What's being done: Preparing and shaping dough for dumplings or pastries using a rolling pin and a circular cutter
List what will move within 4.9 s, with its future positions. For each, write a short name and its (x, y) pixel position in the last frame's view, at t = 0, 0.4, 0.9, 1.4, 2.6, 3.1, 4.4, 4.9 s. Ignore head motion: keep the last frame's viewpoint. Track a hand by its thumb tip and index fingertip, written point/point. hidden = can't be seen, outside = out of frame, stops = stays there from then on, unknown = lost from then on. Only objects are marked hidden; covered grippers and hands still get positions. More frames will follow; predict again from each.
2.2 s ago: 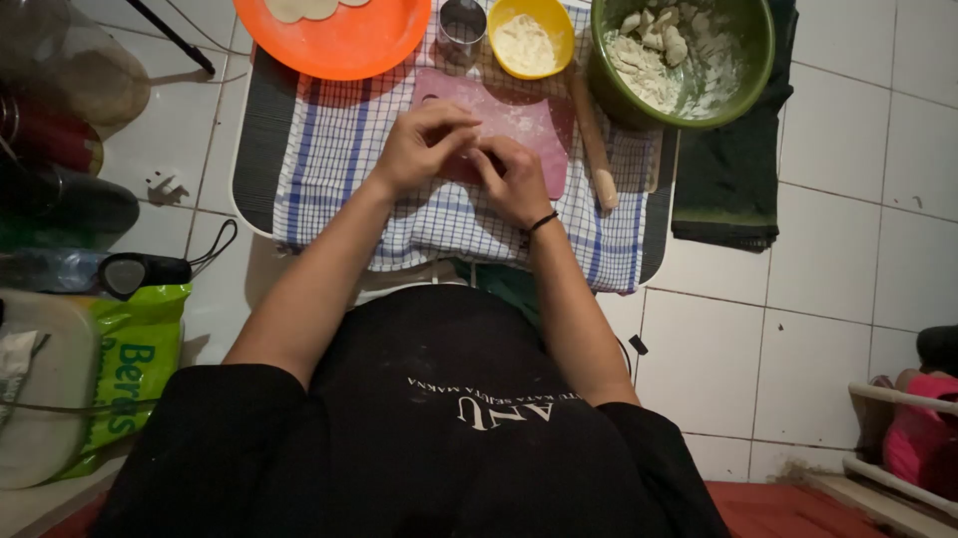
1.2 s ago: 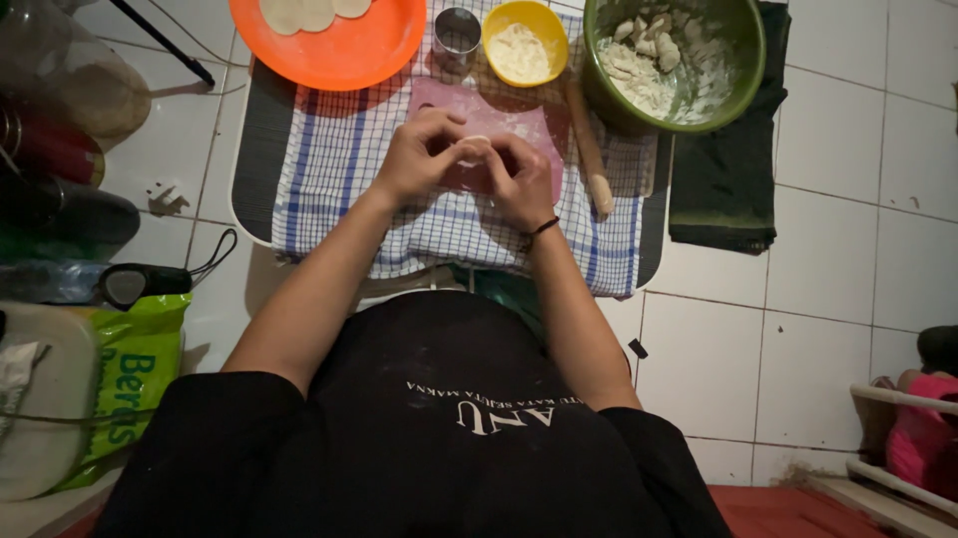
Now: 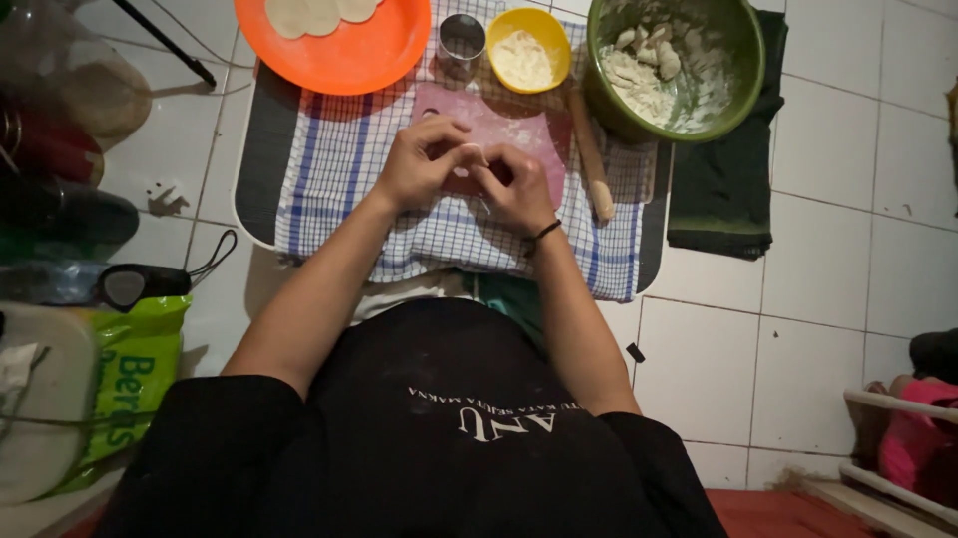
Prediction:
right hand: (471, 173)/(475, 162) (471, 173)/(471, 173) (467, 181)/(473, 183) (470, 171)/(470, 180) (474, 160)/(471, 180) (477, 158)/(471, 164) (478, 157)/(472, 155) (468, 167)/(468, 176)

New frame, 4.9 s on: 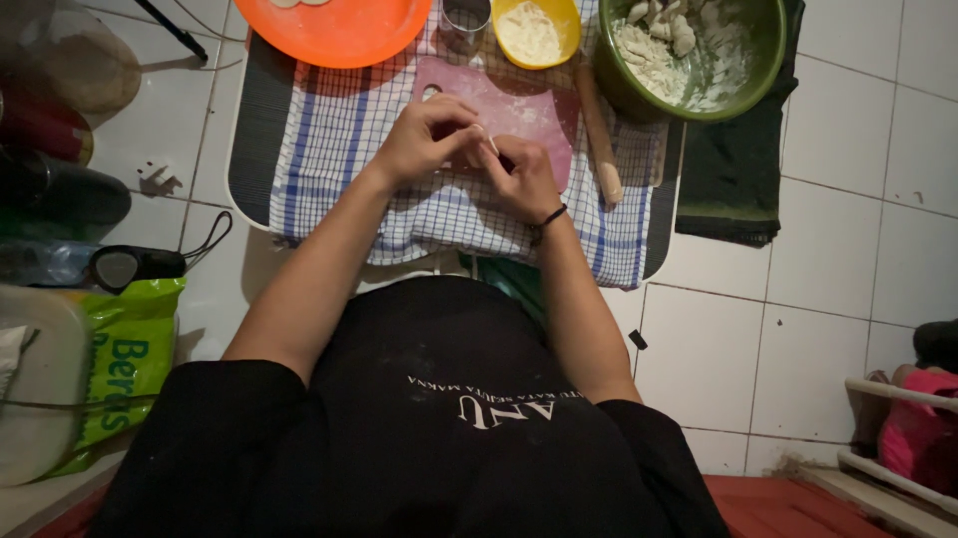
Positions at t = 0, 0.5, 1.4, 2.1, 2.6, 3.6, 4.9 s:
right hand: (478, 150)/(477, 160) (468, 156)/(480, 166) (485, 143)/(482, 157) (487, 145)/(480, 161) (481, 148)/(478, 159) (467, 162)/(473, 165) (500, 139)/(493, 153)

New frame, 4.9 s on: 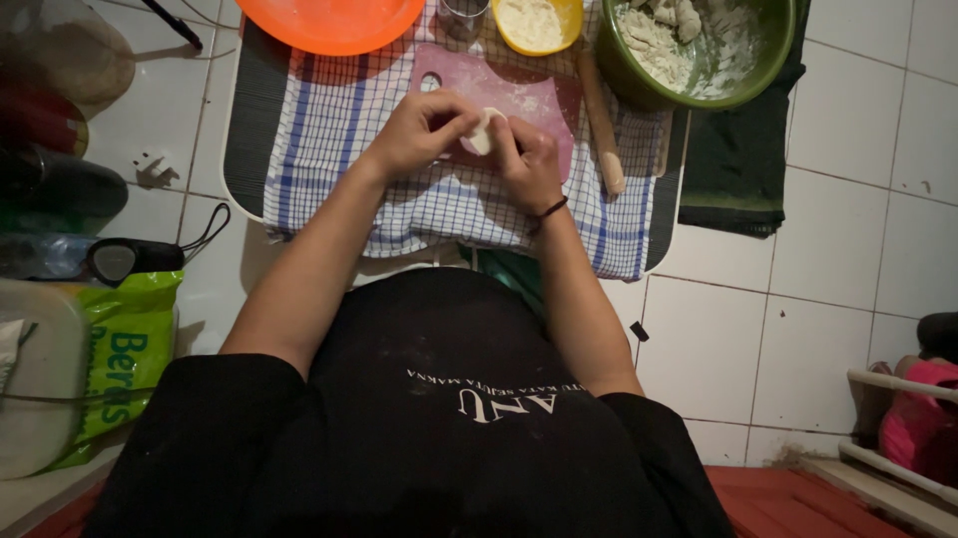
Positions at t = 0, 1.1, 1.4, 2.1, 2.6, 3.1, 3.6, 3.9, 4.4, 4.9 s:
small flat dough disc: (481, 133) (473, 130) (472, 127) (471, 133) (470, 125) (461, 113) (454, 112) (467, 123) (476, 134) (480, 128)
left hand: (475, 125)/(481, 127) (472, 119)/(475, 114) (476, 130)/(472, 132) (479, 139)/(470, 138) (478, 142)/(481, 113) (476, 125)/(475, 112) (467, 112)/(463, 116) (477, 132)/(475, 132) (483, 143)/(484, 121) (478, 134)/(479, 118)
right hand: (497, 126)/(491, 141) (490, 130)/(483, 124) (479, 142)/(475, 138) (477, 146)/(477, 140) (478, 152)/(474, 141) (474, 143)/(471, 137) (473, 144)/(473, 137) (477, 133)/(488, 114) (491, 121)/(493, 123) (490, 121)/(493, 115)

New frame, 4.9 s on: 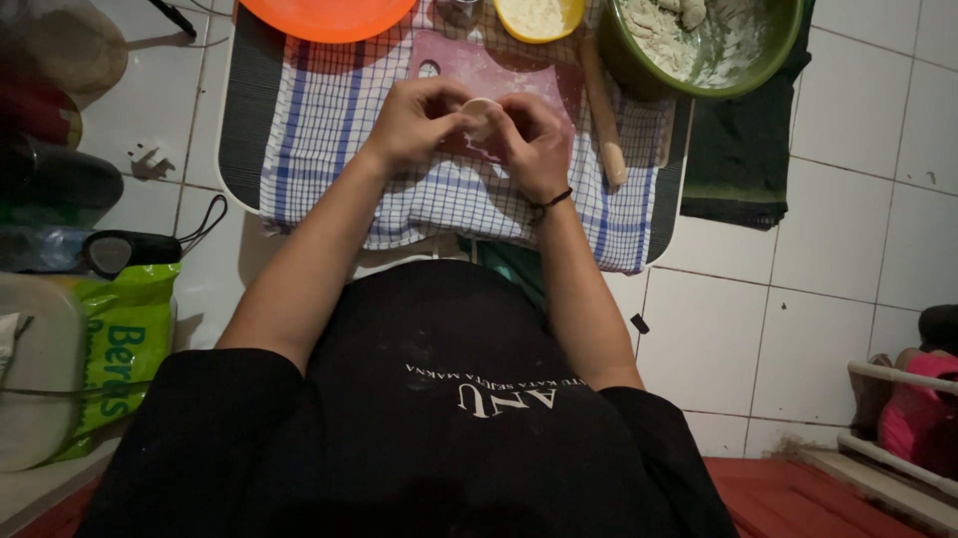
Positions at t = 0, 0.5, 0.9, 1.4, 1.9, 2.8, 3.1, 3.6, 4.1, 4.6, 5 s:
small flat dough disc: (479, 118) (482, 126) (481, 122) (471, 124) (477, 122) (475, 116) (471, 117) (481, 118) (483, 118) (471, 121) (488, 98)
left hand: (477, 124)/(478, 108) (472, 122)/(473, 119) (477, 120)/(472, 121) (479, 118)/(473, 124) (487, 135)/(482, 125) (482, 127)/(474, 113) (482, 123)/(472, 118) (478, 110)/(476, 107) (470, 106)/(468, 111) (479, 112)/(476, 103) (476, 80)/(475, 65)
right hand: (489, 110)/(493, 104) (492, 116)/(499, 121) (477, 121)/(487, 89) (477, 131)/(476, 97) (487, 142)/(484, 79) (487, 133)/(486, 86) (476, 136)/(473, 99) (472, 133)/(476, 138) (466, 129)/(477, 145) (458, 141)/(470, 140) (485, 120)/(490, 123)

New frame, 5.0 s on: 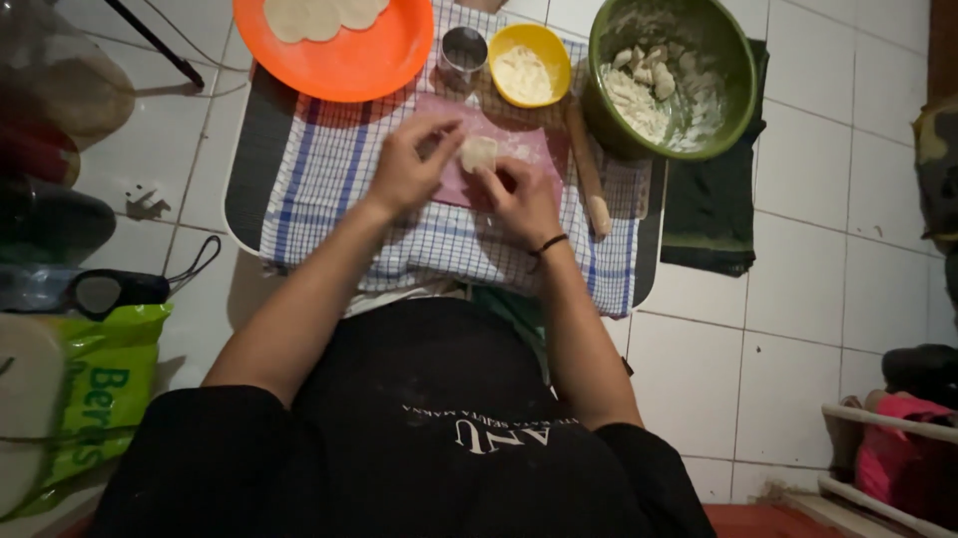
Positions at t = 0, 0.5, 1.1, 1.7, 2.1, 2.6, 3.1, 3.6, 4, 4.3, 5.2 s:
left hand: (469, 138)/(468, 125) (298, 145)/(272, 114) (279, 151)/(256, 124) (479, 164)/(470, 120) (474, 170)/(467, 127) (472, 173)/(464, 131) (461, 157)/(463, 138) (455, 162)/(458, 147) (458, 165)/(463, 153) (459, 172)/(462, 167) (455, 170)/(460, 166)
right hand: (477, 173)/(481, 176) (631, 214)/(633, 208) (650, 228)/(665, 214) (527, 98)/(519, 86) (522, 87)/(518, 83) (517, 75)/(527, 69) (522, 108)/(527, 104) (514, 148)/(512, 140) (498, 170)/(496, 147) (459, 220)/(487, 162) (462, 211)/(489, 154)

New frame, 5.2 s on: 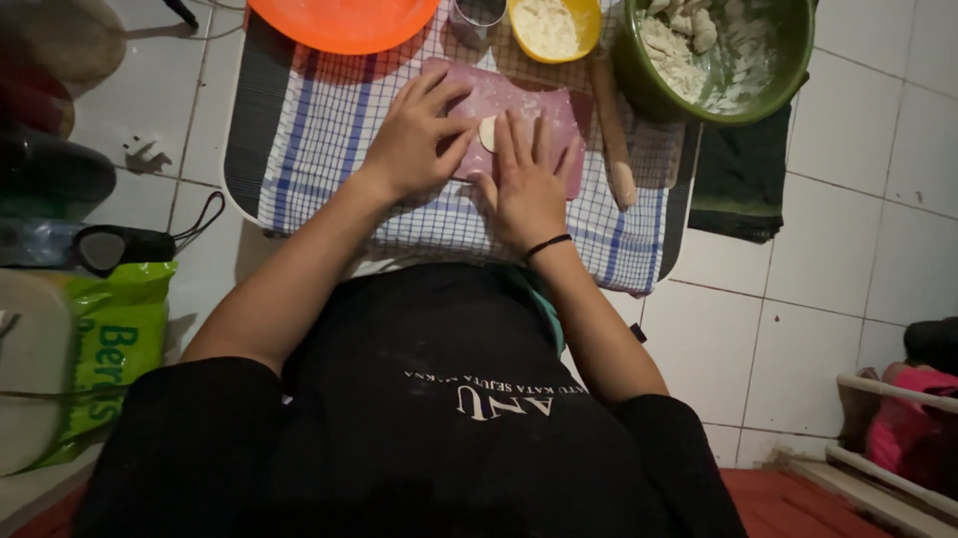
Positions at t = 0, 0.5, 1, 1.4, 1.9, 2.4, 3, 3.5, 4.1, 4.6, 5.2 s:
small flat dough disc: (493, 134) (498, 134) (508, 136) (484, 103) (476, 105) (477, 109) (463, 86) (466, 90) (463, 87) (463, 89) (474, 114)
left hand: (467, 134)/(472, 130) (496, 139)/(482, 120) (507, 139)/(503, 108) (483, 91)/(480, 94) (480, 100)/(474, 107) (481, 98)/(476, 108) (455, 74)/(462, 83) (456, 77)/(462, 91) (456, 75)/(460, 83) (459, 77)/(462, 86) (478, 100)/(471, 109)
right hand: (472, 179)/(504, 117) (493, 180)/(524, 125) (535, 163)/(544, 129) (461, 193)/(497, 131) (543, 39)/(539, 29) (540, 52)/(543, 49) (552, 71)/(551, 68) (546, 49)/(543, 45) (468, 177)/(504, 118) (471, 147)/(505, 96) (475, 207)/(490, 151)

